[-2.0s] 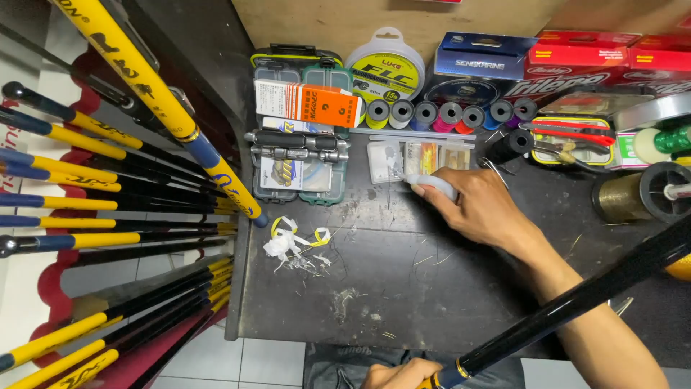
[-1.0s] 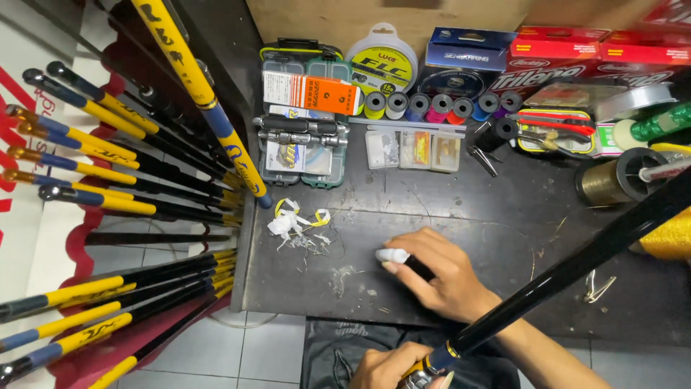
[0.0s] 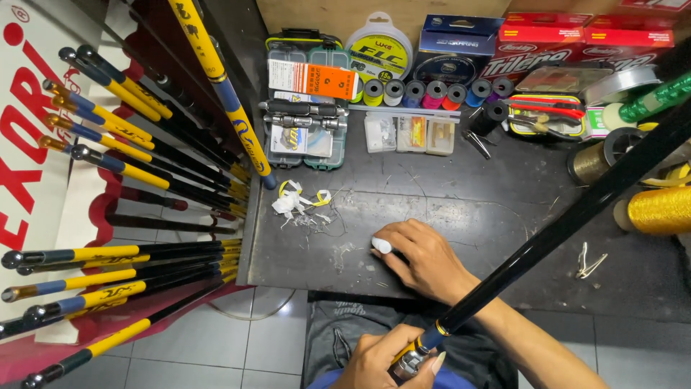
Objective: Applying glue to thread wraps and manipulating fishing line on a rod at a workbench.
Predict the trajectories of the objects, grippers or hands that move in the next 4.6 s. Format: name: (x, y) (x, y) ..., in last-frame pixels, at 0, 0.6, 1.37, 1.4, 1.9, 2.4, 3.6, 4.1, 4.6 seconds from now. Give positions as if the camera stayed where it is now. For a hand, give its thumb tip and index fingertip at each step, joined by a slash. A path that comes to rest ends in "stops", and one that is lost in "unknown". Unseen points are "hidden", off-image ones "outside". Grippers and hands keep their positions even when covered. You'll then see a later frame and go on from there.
small white glue bottle: (382, 246) (402, 208) (361, 123) stops
black, blue and yellow fishing rod with metal reel seat: (524, 259) (525, 264) (505, 253) (505, 253) (509, 250) (517, 256) (517, 253) stops
left hand: (436, 359)/(429, 349) (436, 357)/(427, 344) (424, 339)/(420, 327) (423, 339)/(419, 327) (425, 337)/(420, 325) (430, 342)/(426, 329) (437, 338)/(433, 321) (438, 332)/(432, 321) (440, 333)/(434, 322)
right hand: (377, 251)/(376, 239) (395, 211)/(393, 190) (352, 128)/(362, 126) (352, 128)/(362, 125) (352, 131)/(364, 108) (375, 161)/(389, 171) (427, 148)/(430, 150) (416, 159)/(420, 159) (408, 164)/(414, 163)

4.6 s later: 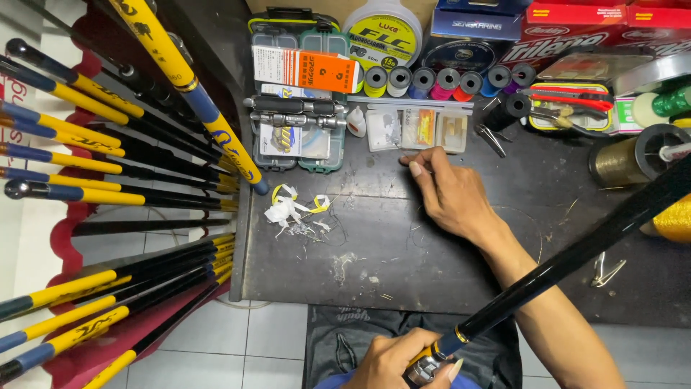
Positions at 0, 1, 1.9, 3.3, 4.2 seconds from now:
black, blue and yellow fishing rod with metal reel seat: (542, 274) (537, 273) (515, 261) (495, 273) (501, 267)
left hand: (451, 363)/(444, 350) (450, 364)/(443, 349) (452, 370)/(440, 358) outside/(458, 369) (460, 374)/(436, 334)
right hand: (415, 169)/(421, 166) (427, 157)/(428, 157) (459, 177)/(458, 178) (521, 372)/(534, 377) (430, 162)/(431, 165)

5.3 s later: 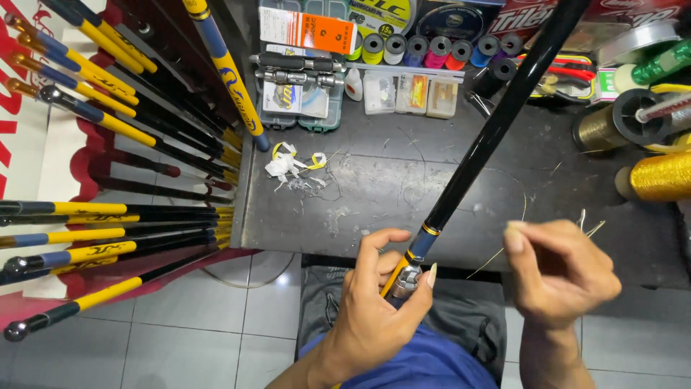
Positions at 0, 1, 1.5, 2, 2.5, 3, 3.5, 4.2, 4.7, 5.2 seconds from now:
black, blue and yellow fishing rod with metal reel seat: (464, 176) (465, 184) (411, 185) (387, 177) (424, 175) (480, 204) (511, 229) (532, 245) (506, 246) (458, 231)
left hand: (430, 278)/(409, 241) (430, 287)/(409, 248) (384, 282)/(360, 247) (368, 272)/(343, 240) (398, 271)/(367, 238) (438, 298)/(403, 253) (391, 279)/(398, 262) (444, 322)/(433, 306) (431, 318)/(418, 308) (401, 318)/(386, 310)
right hand: (513, 227)/(518, 228) (500, 258)/(506, 261) (410, 142)/(412, 150) (376, 131)/(384, 139) (437, 136)/(447, 186) (523, 158)/(485, 182) (575, 181)/(519, 198) (612, 214)/(549, 217) (643, 258)/(538, 220) (466, 222)/(471, 204)

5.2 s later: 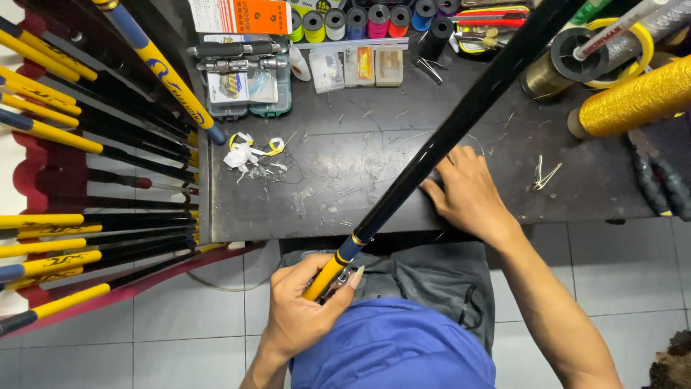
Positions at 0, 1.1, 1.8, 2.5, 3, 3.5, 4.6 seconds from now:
black, blue and yellow fishing rod with metal reel seat: (404, 186) (409, 146) (320, 142) (265, 126) (266, 126) (327, 127) (425, 128)
left hand: (359, 277)/(344, 273) (398, 241)/(385, 258) (348, 236)/(341, 263) (317, 226)/(315, 250) (312, 223)/(315, 251) (344, 231)/(340, 256) (383, 225)/(349, 250)
right hand: (425, 183)/(427, 165) (418, 215)/(428, 223) (635, 249)/(624, 257) (651, 307)/(641, 320) unknown

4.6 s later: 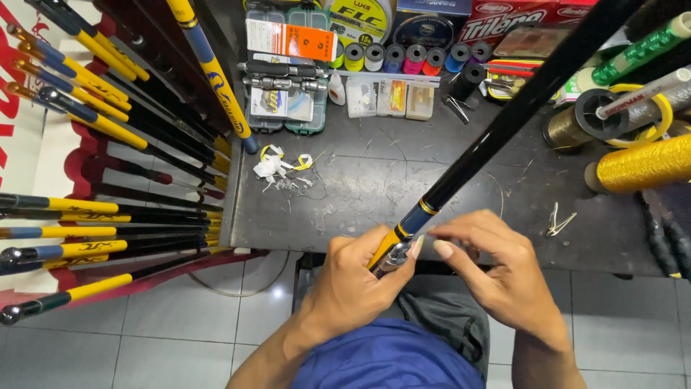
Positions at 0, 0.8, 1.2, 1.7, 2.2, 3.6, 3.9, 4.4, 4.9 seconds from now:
black, blue and yellow fishing rod with metal reel seat: (468, 165) (468, 181) (470, 164) (423, 133) (454, 141) (481, 167) (476, 162) (472, 151) (468, 150)
left hand: (418, 249)/(381, 270) (386, 257)/(367, 263) (415, 245)/(378, 262) (399, 226)/(361, 253) (413, 240)/(386, 258) (432, 256)/(413, 246) (429, 248)/(418, 223) (425, 240)/(394, 207) (420, 236)/(398, 208)
right hand: (443, 244)/(439, 242) (454, 216)/(487, 209) (450, 243)/(412, 196) (432, 235)/(428, 247) (433, 237)/(408, 215) (505, 194)/(512, 189) (455, 217)/(459, 216) (455, 236)/(458, 239) (442, 229)/(443, 230)

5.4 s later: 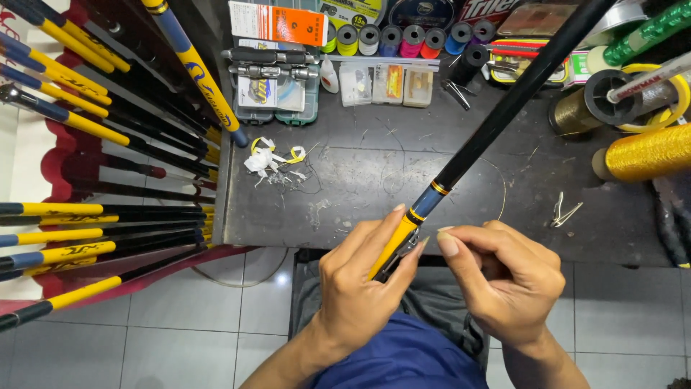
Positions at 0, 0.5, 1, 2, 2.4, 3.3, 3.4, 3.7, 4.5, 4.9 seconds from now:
black, blue and yellow fishing rod with metal reel seat: (471, 149) (471, 151) (476, 157) (468, 150) (469, 153) (477, 152) (483, 156) (487, 166) (478, 157) (472, 153)
left hand: (418, 244)/(402, 208) (420, 250)/(408, 202) (424, 265)/(422, 219) (402, 224)/(419, 217) (402, 229)/(418, 218) (414, 235)/(430, 228) (414, 240)/(432, 232) (412, 247)/(429, 242) (406, 238)/(427, 235) (405, 233)/(432, 224)
right hand: (445, 236)/(447, 238) (450, 254)/(454, 238) (464, 258)/(466, 235) (462, 294)/(466, 261) (481, 286)/(486, 258) (458, 291)/(469, 236) (441, 285)/(450, 218) (436, 278)/(416, 205) (451, 255)/(422, 205) (435, 279)/(427, 195)

